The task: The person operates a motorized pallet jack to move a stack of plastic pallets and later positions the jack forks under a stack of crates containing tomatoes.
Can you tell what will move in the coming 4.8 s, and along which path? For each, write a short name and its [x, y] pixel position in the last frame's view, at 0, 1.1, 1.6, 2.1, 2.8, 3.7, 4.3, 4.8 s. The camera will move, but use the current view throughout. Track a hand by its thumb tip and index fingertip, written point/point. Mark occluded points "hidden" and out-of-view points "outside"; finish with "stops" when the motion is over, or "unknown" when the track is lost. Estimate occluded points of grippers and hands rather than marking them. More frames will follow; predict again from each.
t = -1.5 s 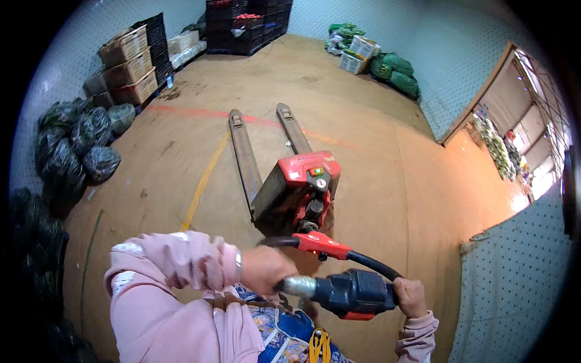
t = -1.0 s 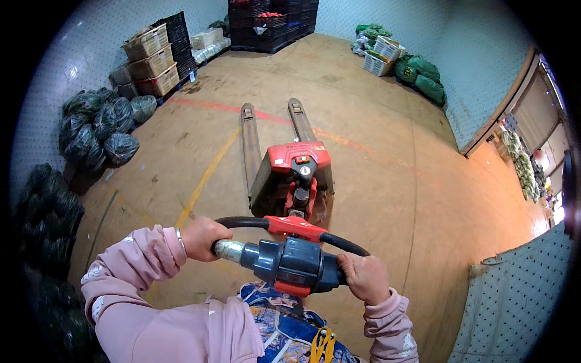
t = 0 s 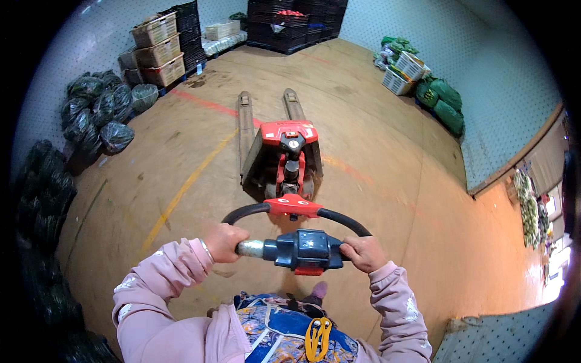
red motorized pallet jack: [289, 152] [377, 137] [365, 97] [374, 95] [381, 84] [349, 52] [322, 35] [314, 31]
left hand: [243, 251]/[241, 245] [325, 249]/[328, 243] [349, 199]/[351, 194] [381, 192]/[383, 186] [401, 176]/[403, 170] [366, 120]/[366, 117] [330, 86]/[331, 82] [328, 72]/[329, 66]
right hand: [341, 248]/[347, 250] [405, 214]/[405, 215] [406, 173]/[403, 175] [418, 156]/[413, 159] [427, 141]/[424, 147] [394, 100]/[391, 109] [369, 73]/[368, 83] [365, 65]/[368, 75]

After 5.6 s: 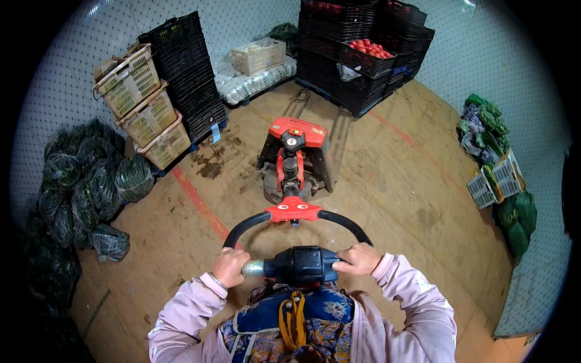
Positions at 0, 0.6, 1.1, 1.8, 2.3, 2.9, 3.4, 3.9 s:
red motorized pallet jack: [293, 152] [288, 137] [283, 116] [290, 83] [284, 73] [279, 58] [283, 49] [273, 46]
left hand: [243, 269]/[247, 263] [313, 264]/[319, 245] [300, 222]/[304, 207] [263, 166]/[269, 157] [256, 140]/[259, 131] [246, 120]/[252, 113] [248, 103]/[251, 99] [207, 88]/[210, 83]
right hand: [335, 267]/[343, 261] [396, 211]/[402, 212] [381, 184]/[388, 187] [340, 137]/[347, 150] [332, 111]/[341, 127] [311, 100]/[323, 112] [300, 92]/[307, 100] [243, 86]/[256, 100]

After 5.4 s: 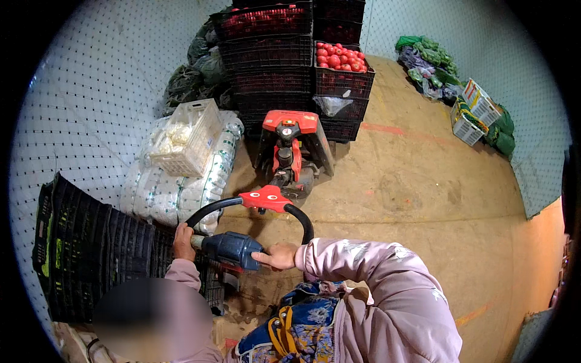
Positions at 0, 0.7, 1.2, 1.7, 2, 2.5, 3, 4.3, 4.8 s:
red motorized pallet jack: [288, 142] [294, 127] [292, 116] [285, 113] stops
left hand: [189, 240]/[190, 233] [191, 224]/[193, 217] [203, 214]/[205, 205] [208, 197]/[210, 190] [216, 191]/[218, 187] [231, 199]/[233, 193] [238, 235]/[240, 231] [241, 228]/[241, 223] [241, 224]/[242, 221]
right hand: [251, 256]/[269, 262] [252, 235]/[271, 247] [268, 214]/[289, 228] [277, 189]/[293, 212] [284, 185]/[300, 205] [298, 180]/[308, 195] [303, 211]/[305, 217] [287, 233]/[275, 217] [288, 233]/[274, 215]

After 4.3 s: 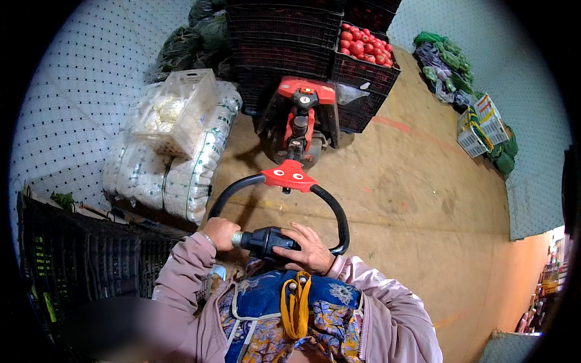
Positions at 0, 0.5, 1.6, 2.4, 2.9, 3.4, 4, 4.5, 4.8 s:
red motorized pallet jack: [303, 109] [304, 109] [303, 106] [301, 111] [299, 109] [305, 110] [333, 115] stops
pallet stacked with black crates of tomatoes: [310, 47] [310, 47] [310, 47] [310, 47] [310, 47] [315, 51] [339, 52] stops
left hand: [234, 242]/[233, 237] [233, 239]/[234, 234] [233, 237]/[236, 231] [233, 238]/[236, 232] [236, 239]/[236, 231] [246, 242]/[245, 237] [283, 250]/[284, 242] stops
right hand: [288, 266]/[277, 250] [289, 265]/[276, 248] [289, 262]/[278, 245] [304, 248]/[299, 231] [300, 262]/[312, 238] [316, 264]/[329, 248] [357, 258]/[361, 237] stops

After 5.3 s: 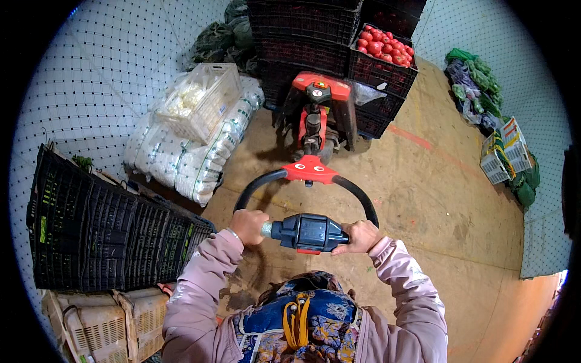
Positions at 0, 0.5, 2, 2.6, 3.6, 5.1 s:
red motorized pallet jack: [317, 103] [314, 103] [323, 123] [328, 135] [349, 159] [366, 188]
pallet stacked with black crates of tomatoes: [331, 49] [326, 49] [352, 57] [371, 73] [432, 109] [475, 160]
left hand: [264, 230]/[264, 223] [266, 229]/[264, 223] [267, 252]/[266, 245] [269, 264]/[269, 258] [273, 285]/[277, 274] [280, 313]/[282, 305]
right hand: [334, 255]/[346, 235] [335, 256]/[348, 235] [340, 277]/[349, 252] [344, 286]/[355, 263] [351, 302]/[360, 277] [355, 323]/[362, 300]

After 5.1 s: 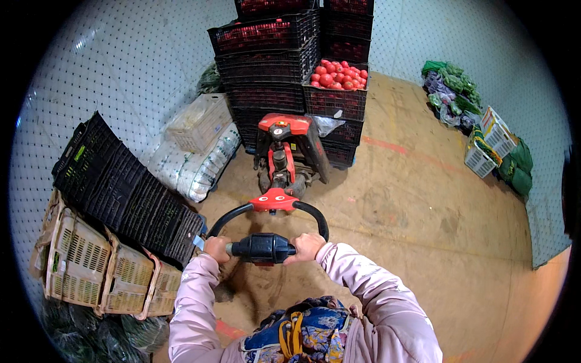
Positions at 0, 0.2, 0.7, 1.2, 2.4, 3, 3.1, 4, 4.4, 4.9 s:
red motorized pallet jack: [280, 142] [280, 144] [280, 153] [285, 162] [296, 189] [303, 203] [306, 208] [325, 257] [331, 278] [335, 308]
pallet stacked with black crates of tomatoes: [293, 78] [293, 79] [294, 85] [299, 92] [316, 108] [327, 122] [331, 125] [365, 170] [379, 187] [401, 233]
left hand: [226, 252]/[229, 246] [228, 256]/[230, 250] [230, 267]/[233, 261] [233, 278]/[237, 270] [251, 311]/[254, 303] [266, 327]/[267, 322] [268, 332]/[269, 327] [278, 362]/[278, 358] outside outside
right hand: [287, 265]/[297, 247] [290, 269]/[299, 250] [295, 281]/[304, 261] [300, 291]/[308, 269] [322, 317]/[328, 295] [337, 328]/[342, 307] [340, 333]/[344, 312] outside/[353, 344] outside/[351, 358] outside

